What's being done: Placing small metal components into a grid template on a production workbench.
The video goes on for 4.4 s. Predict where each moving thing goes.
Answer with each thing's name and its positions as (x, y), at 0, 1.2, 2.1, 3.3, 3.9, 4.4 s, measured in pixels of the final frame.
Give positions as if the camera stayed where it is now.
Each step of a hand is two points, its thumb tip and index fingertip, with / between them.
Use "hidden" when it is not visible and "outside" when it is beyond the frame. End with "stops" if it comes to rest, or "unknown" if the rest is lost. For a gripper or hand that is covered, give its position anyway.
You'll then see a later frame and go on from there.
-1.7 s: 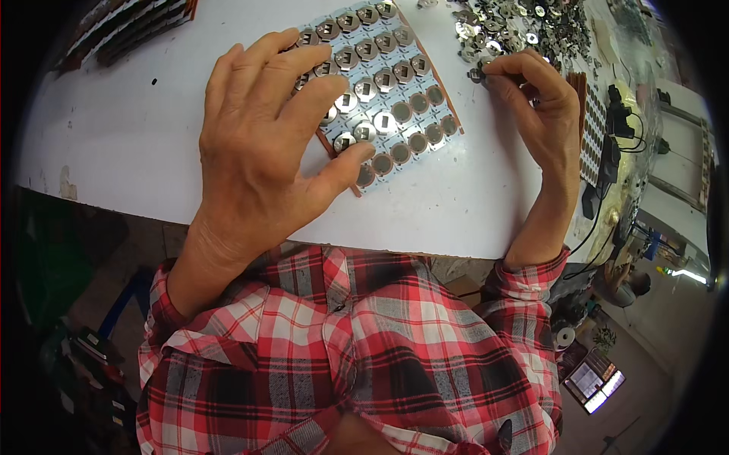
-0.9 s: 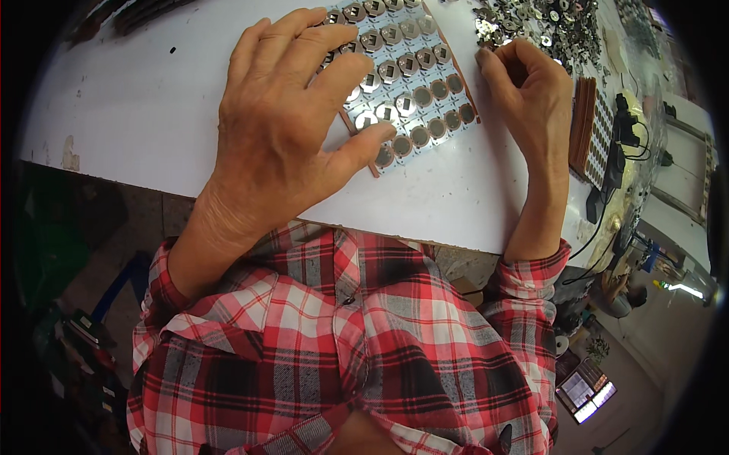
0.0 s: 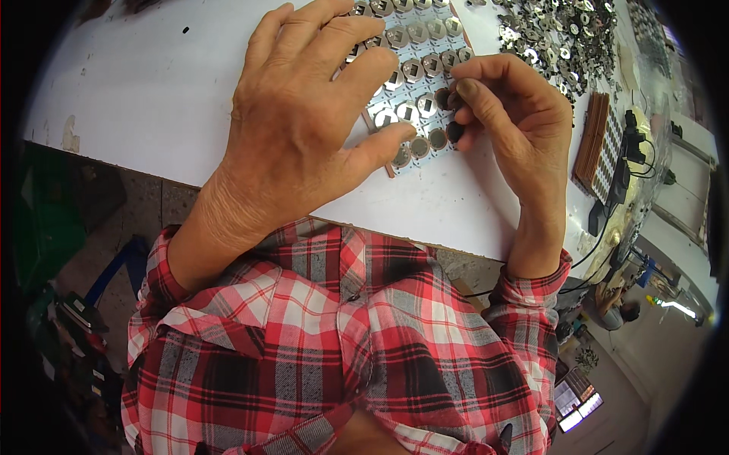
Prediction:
right hand: (465, 85)/(452, 74) (456, 109)/(458, 90) (532, 78)/(530, 60) (521, 80)/(515, 56) (506, 91)/(507, 82) (513, 81)/(513, 69)

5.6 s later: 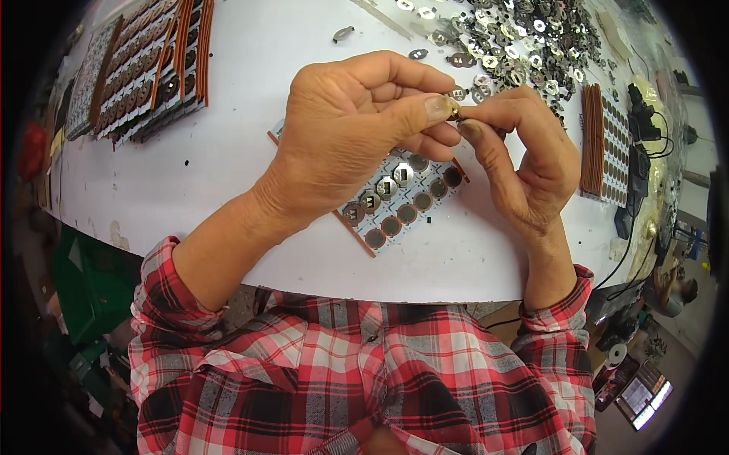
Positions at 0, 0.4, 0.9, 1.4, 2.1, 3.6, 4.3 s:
round metal battery clip: (453, 113) (447, 118) (441, 125) (458, 123) (464, 143) (467, 155) (423, 117)
left hand: (442, 100)/(451, 86) (435, 95)/(443, 99) (433, 121)/(443, 103) (447, 120)/(454, 101) (452, 121)/(468, 144) (440, 165)/(444, 165) (429, 97)/(436, 84)
right hand: (468, 124)/(471, 115) (465, 131)/(465, 127) (456, 119)/(455, 115) (467, 102)/(449, 108) (492, 106)/(477, 85) (478, 168)/(477, 116) (491, 126)/(475, 103)

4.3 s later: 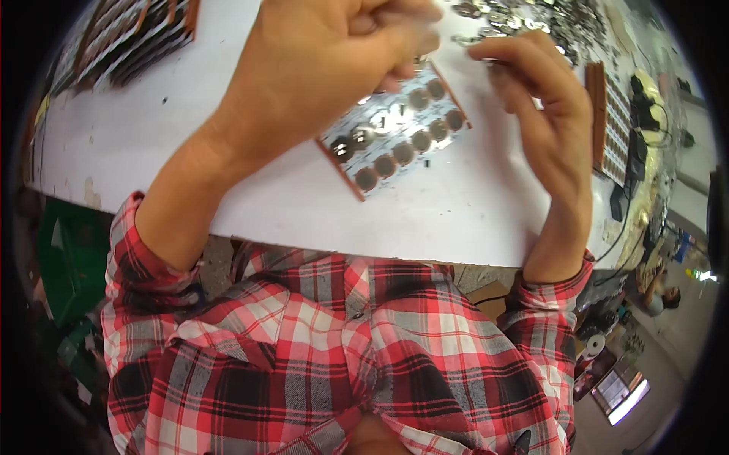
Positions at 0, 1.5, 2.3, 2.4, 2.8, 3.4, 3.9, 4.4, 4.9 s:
light blue circuit board panel: (367, 97) (352, 88) (351, 90) (351, 90) (351, 90) (351, 90) (351, 90) (362, 85) (361, 85)
round metal battery clip: (420, 58) (411, 100) stops
round metal battery clip: hidden (417, 99) (400, 114) (396, 117) (385, 128) (406, 123) (463, 87) (442, 88) (434, 91)
left hand: (429, 32)/(437, 24) (382, 178)/(392, 148) (379, 172)/(396, 146) (366, 136)/(385, 103) (361, 127)/(382, 85) (372, 133)/(372, 63) (391, 169)/(404, 128) (392, 176)/(403, 143) (393, 174)/(403, 140)
right hand: (491, 74)/(476, 48) (426, 102)/(418, 88) (441, 97)/(436, 76) (434, 114)/(423, 106) (413, 116)/(403, 131) (422, 107)/(423, 118) (467, 78)/(466, 65) (448, 85)/(447, 71) (442, 93)/(439, 76)

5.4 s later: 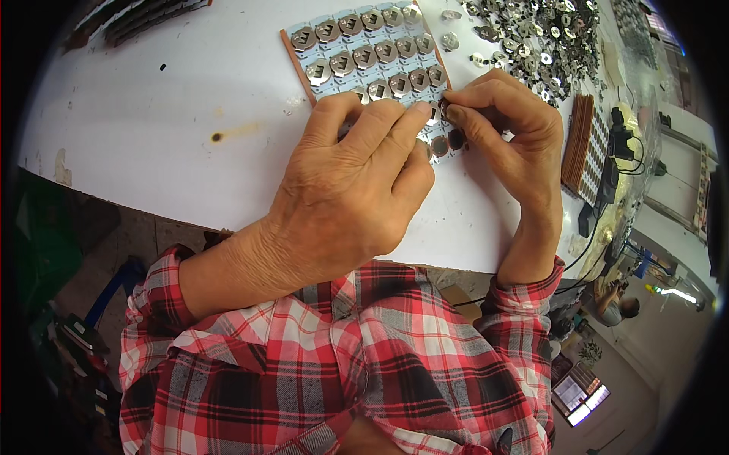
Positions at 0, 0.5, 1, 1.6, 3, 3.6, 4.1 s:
light blue circuit board panel: (380, 88) (367, 92) (348, 85) (360, 66) stops
round metal battery clip: (445, 107) (424, 68) stops
round metal battery clip: hidden hidden (467, 69) (388, 140) (372, 142) stops
round metal battery clip: hidden hidden hidden hidden (471, 72) (394, 135) (386, 131)
left hand: (393, 177)/(408, 147) (391, 178)/(404, 146) (368, 111)/(389, 88) (358, 119)/(371, 68) (359, 109)/(383, 79) (341, 119)/(370, 60) (336, 124)/(368, 62)
right hand: (455, 110)/(450, 99) (478, 53)/(474, 35) (468, 78)/(472, 59) (399, 140)/(400, 117) (487, 82)/(473, 58) (416, 128)/(398, 125) (411, 126)/(400, 116)

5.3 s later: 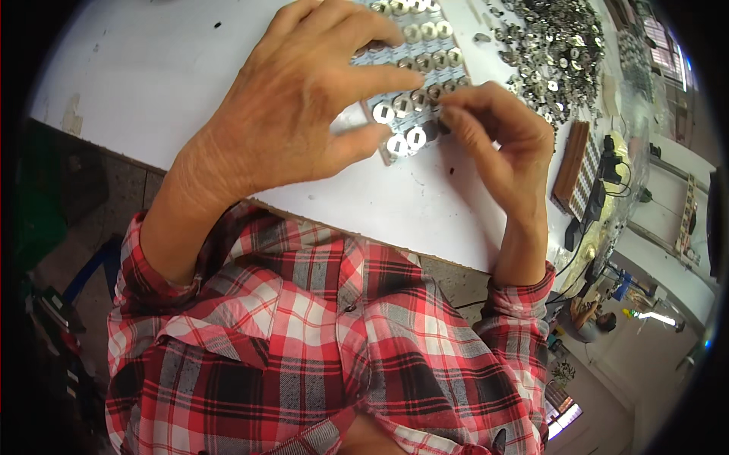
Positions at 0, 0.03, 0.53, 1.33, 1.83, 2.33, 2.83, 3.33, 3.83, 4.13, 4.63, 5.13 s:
round metal battery clip: (482, 38) (482, 38) (476, 41) (438, 129) (428, 137) (424, 132) (419, 135) (414, 149) (433, 130) (429, 132) (427, 127) (423, 133)
left hand: (404, 104)/(448, 89) (386, 109)/(434, 86) (395, 86)/(434, 65) (363, 121)/(402, 70) (388, 109)/(430, 87) (387, 104)/(427, 82) (386, 101)/(422, 75) (388, 98)/(424, 73) (381, 109)/(418, 72) (389, 98)/(427, 72) (378, 117)/(414, 70) (383, 102)/(420, 73)
right hand: (442, 132)/(438, 118) (453, 116)/(451, 102) (491, 37)/(489, 38) (449, 122)/(441, 110) (440, 136)/(429, 119) (443, 128)/(440, 103) (438, 131)/(438, 116) (425, 156)/(435, 134) (443, 133)/(445, 113) (442, 134)/(441, 120) (439, 133)/(433, 115) (436, 139)/(428, 119)

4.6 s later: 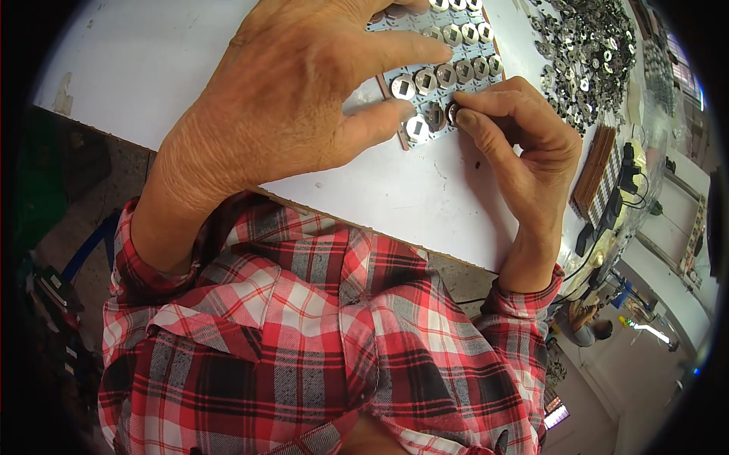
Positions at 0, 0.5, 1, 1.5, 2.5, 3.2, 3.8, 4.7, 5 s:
light blue circuit board panel: (432, 43) (432, 43) (432, 43) (432, 43) (432, 43) (428, 46) (410, 37) (421, 43) (417, 47)
round metal battery clip: hidden hidden hidden hidden hidden hidden (519, 131) (475, 105) (469, 106)
left hand: (399, 98)/(444, 49) (408, 81)/(456, 51) (420, 83)/(474, 55) (404, 97)/(451, 52) (412, 85)/(459, 52) (412, 86)/(460, 58) (355, 89)/(426, 42) (385, 117)/(449, 69) (384, 147)/(451, 117)
right hand: (464, 121)/(460, 101) (461, 127)/(454, 105) (452, 141)/(451, 105) (467, 127)/(469, 100) (454, 135)/(451, 117) (471, 123)/(468, 99) (527, 132)/(525, 119) (484, 108)/(482, 86) (478, 114)/(476, 92)

